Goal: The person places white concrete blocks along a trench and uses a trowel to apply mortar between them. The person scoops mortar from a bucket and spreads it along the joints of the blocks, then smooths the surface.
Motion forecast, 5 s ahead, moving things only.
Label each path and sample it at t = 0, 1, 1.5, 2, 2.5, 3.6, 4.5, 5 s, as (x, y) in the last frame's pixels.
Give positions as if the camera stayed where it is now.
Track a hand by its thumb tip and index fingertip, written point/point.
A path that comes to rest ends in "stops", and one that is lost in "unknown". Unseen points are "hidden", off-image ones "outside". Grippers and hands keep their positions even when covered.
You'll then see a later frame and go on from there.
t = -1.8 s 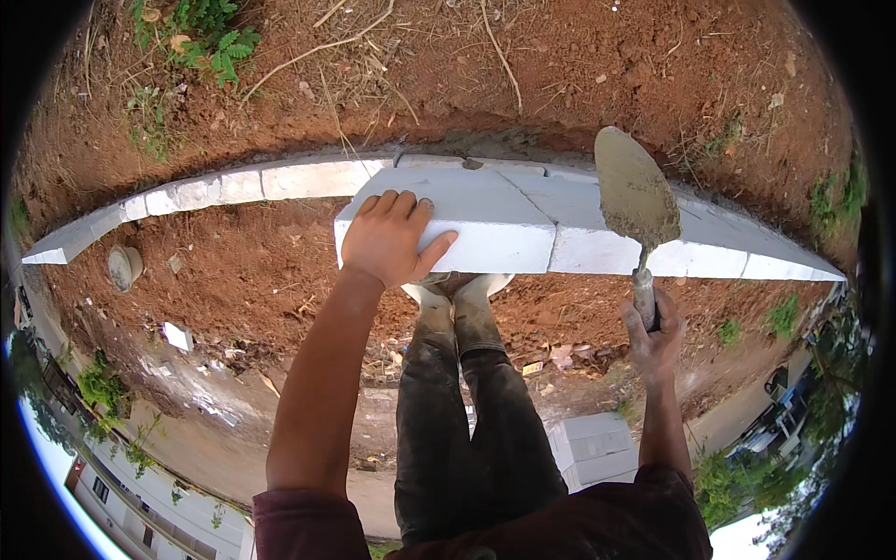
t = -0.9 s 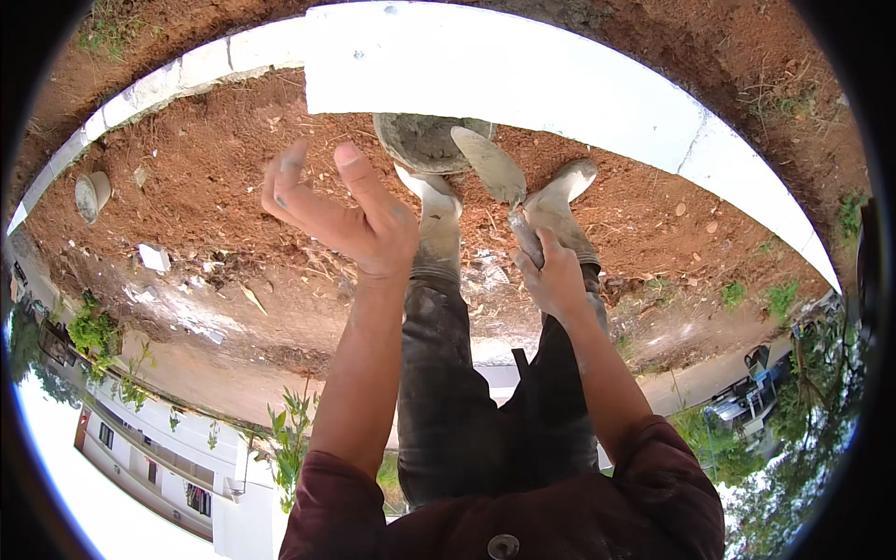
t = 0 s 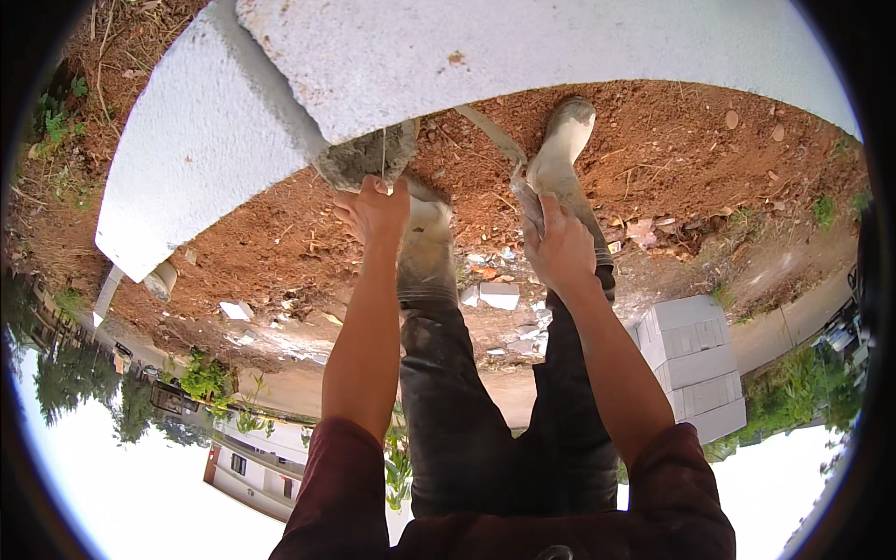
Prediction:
metal masonry trowel: (511, 157) (525, 129) (545, 138) (552, 160) (510, 175) hidden (514, 182) (622, 262)
round bucket of mortar: (364, 150) (434, 174) (479, 154) (433, 174) stops
left hand: (399, 182)/(380, 190) (426, 176)/(437, 211) (488, 183)/(506, 197) (405, 227)/(405, 218) (131, 55)/(129, 31) (126, 70)/(166, 65) (154, 73)/(157, 75) (166, 86)/(165, 85)
right hand: (530, 223)/(546, 199) (559, 205)/(564, 172) (593, 212)/(592, 180) (561, 237)/(582, 222) (501, 217)/(514, 216) (446, 204)/(452, 206) (538, 233)/(550, 221) (694, 349)/(707, 313)

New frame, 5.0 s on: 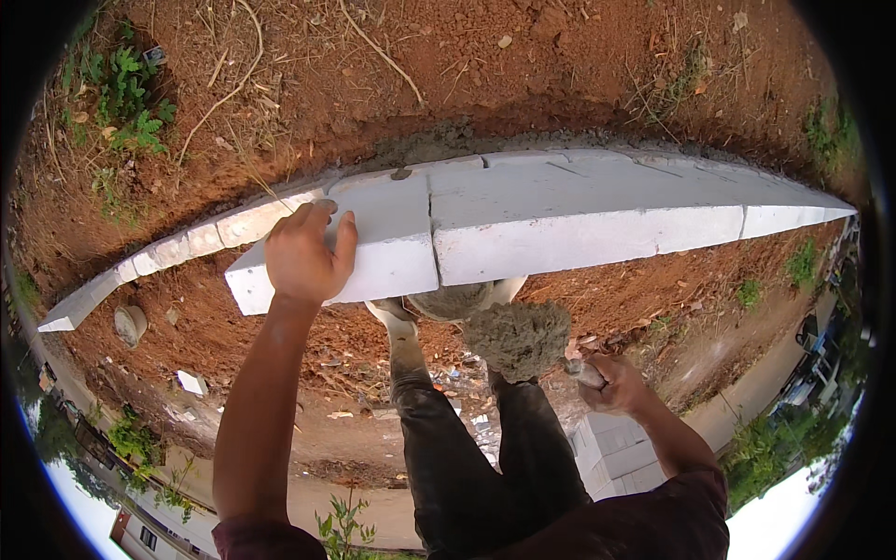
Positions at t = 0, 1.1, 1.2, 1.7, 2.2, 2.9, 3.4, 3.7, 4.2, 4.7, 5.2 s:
metal masonry trowel: (533, 346) (663, 158) (650, 223) (474, 322) (478, 301) (471, 313) (431, 297) (436, 302) (471, 315) (638, 300) (633, 144)
left hand: (346, 218)/(333, 211) (348, 217)/(337, 211) (344, 218)/(334, 213) (349, 206)/(341, 208) (341, 206)/(338, 206) (327, 199)/(332, 204) (322, 200)/(328, 214) (325, 200)/(335, 215) (330, 202)/(331, 209) (347, 214)/(337, 212) (354, 216)/(340, 211)
right hand: (582, 386)/(587, 366) (676, 264)/(695, 247) (647, 321)/(668, 302) (477, 364)/(491, 364) (479, 338)/(481, 335) (468, 338)/(474, 336) (409, 319)/(408, 321) (424, 337)/(429, 334) (482, 370)/(489, 360) (632, 365)/(642, 359) (687, 194)/(697, 181)

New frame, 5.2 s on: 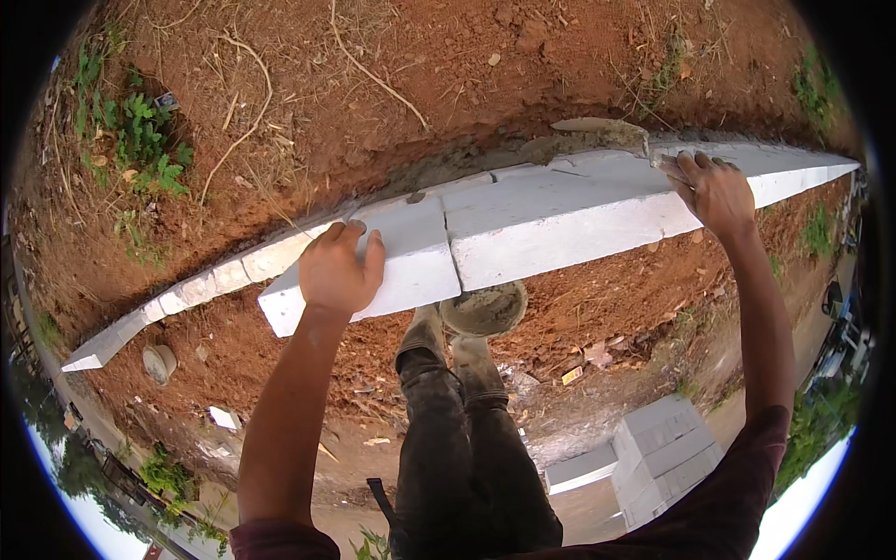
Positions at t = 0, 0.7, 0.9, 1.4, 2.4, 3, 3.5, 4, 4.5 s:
metal masonry trowel: (623, 137) (594, 342) (523, 349) (486, 304) (518, 305) (511, 337) (515, 329) (525, 323) (518, 317)
left hand: (373, 237)/(359, 234) (365, 230)/(356, 229) (364, 226)/(357, 227) (362, 227)/(355, 231) (366, 226)/(359, 228) (365, 229)/(358, 234) (364, 227)/(357, 228) stops
right hand: (681, 176)/(688, 161) (573, 402)/(586, 393) (518, 393)/(526, 387) (474, 331)/(488, 324) (499, 349)/(514, 337) (523, 387)/(532, 366) (535, 376)/(542, 355) (534, 367)/(542, 358) (504, 349)/(511, 345)

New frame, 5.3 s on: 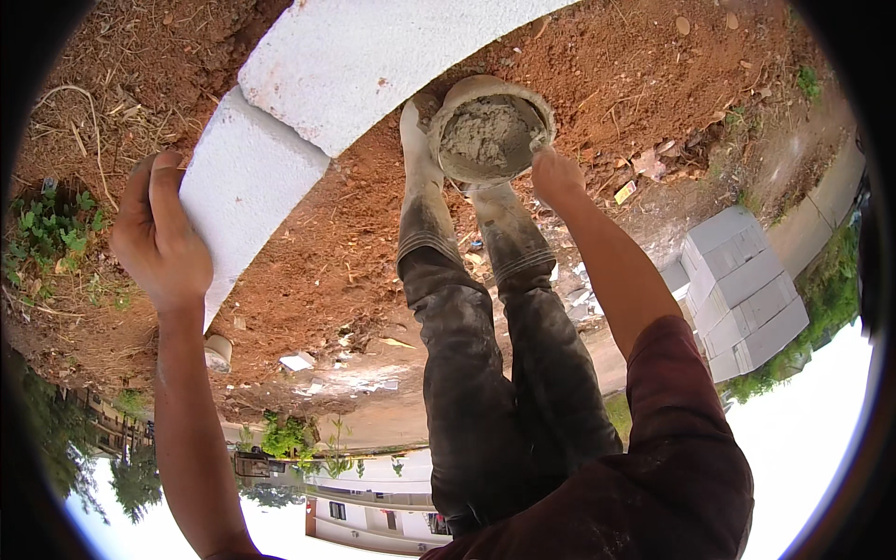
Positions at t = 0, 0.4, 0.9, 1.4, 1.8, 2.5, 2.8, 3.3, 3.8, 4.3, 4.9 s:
metal masonry trowel: (536, 141) (522, 151) (495, 149) (497, 153) (517, 160) hidden hidden hidden (557, 161) (516, 167) (488, 163)
left hand: (162, 157)/(176, 147) (150, 168)/(178, 165) (142, 177)/(184, 173) (144, 172)/(181, 165) (168, 163)/(185, 163) (205, 154)/(202, 158) (205, 152)/(202, 155) (201, 154)/(200, 154) (169, 156)/(186, 151) (149, 165)/(183, 158) (172, 203)/(142, 173)
right hand: (541, 170)/(543, 168) (530, 172)/(540, 170) (498, 178)/(508, 173) (508, 192)/(518, 186) (547, 218)/(558, 215) unknown

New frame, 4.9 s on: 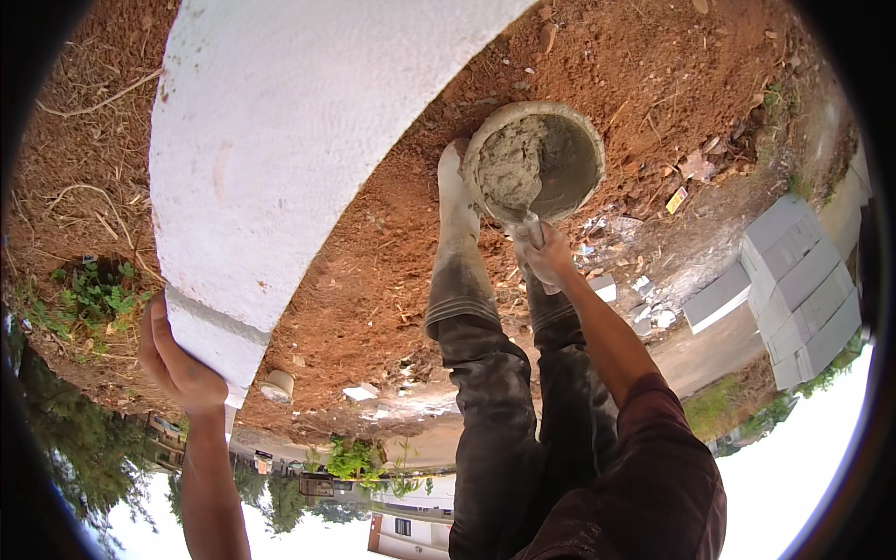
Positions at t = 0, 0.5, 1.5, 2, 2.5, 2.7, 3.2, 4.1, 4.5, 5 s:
metal masonry trowel: (521, 200) (544, 202) hidden hidden (655, 217) (587, 203) (556, 144) (564, 164) (601, 152) (545, 180)
left hand: (188, 314)/(154, 294) (158, 297)/(190, 284) (197, 277)/(202, 269) (193, 284)/(197, 272) (178, 286)/(191, 276) (174, 285)/(188, 271) (164, 287)/(184, 271) (168, 284)/(185, 269) (162, 283)/(188, 273) (160, 319)/(176, 296)
right hand: (527, 242)/(533, 234) (566, 265)/(575, 256) unknown

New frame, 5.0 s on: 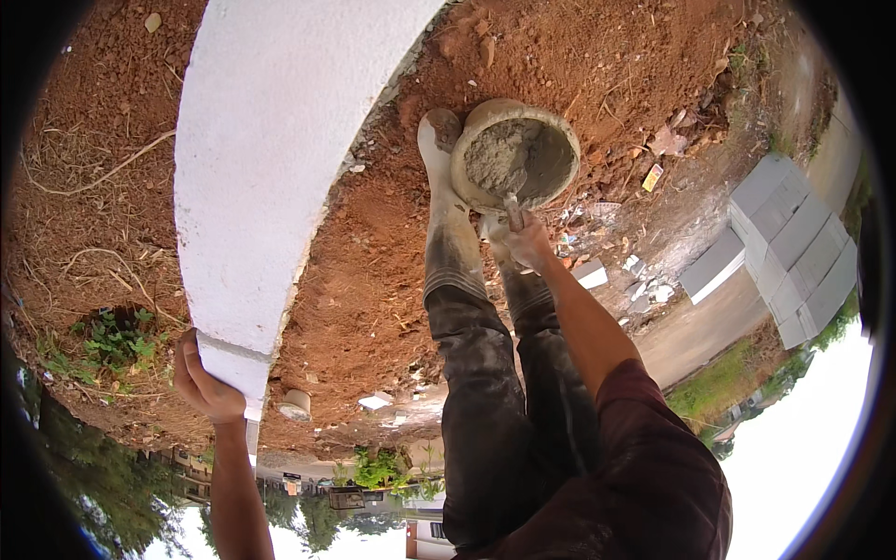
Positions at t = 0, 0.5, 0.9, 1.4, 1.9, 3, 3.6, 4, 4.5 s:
metal masonry trowel: (511, 185) (510, 179) (523, 177) (573, 192) (663, 177) hidden (557, 220) (551, 164) (546, 152)
left hand: (185, 349)/(196, 328) (220, 343)/(182, 331) (186, 340)/(203, 322) (191, 333)/(210, 320) (283, 21)/(266, 50) (296, 27)/(289, 65) (198, 11)/(240, 60) (193, 15)/(243, 61) (183, 12)/(233, 48)
right hand: (501, 230)/(513, 214) (505, 215)/(514, 214) (531, 225)/(539, 222) (595, 254)/(604, 252) (695, 244)/(706, 252) unknown

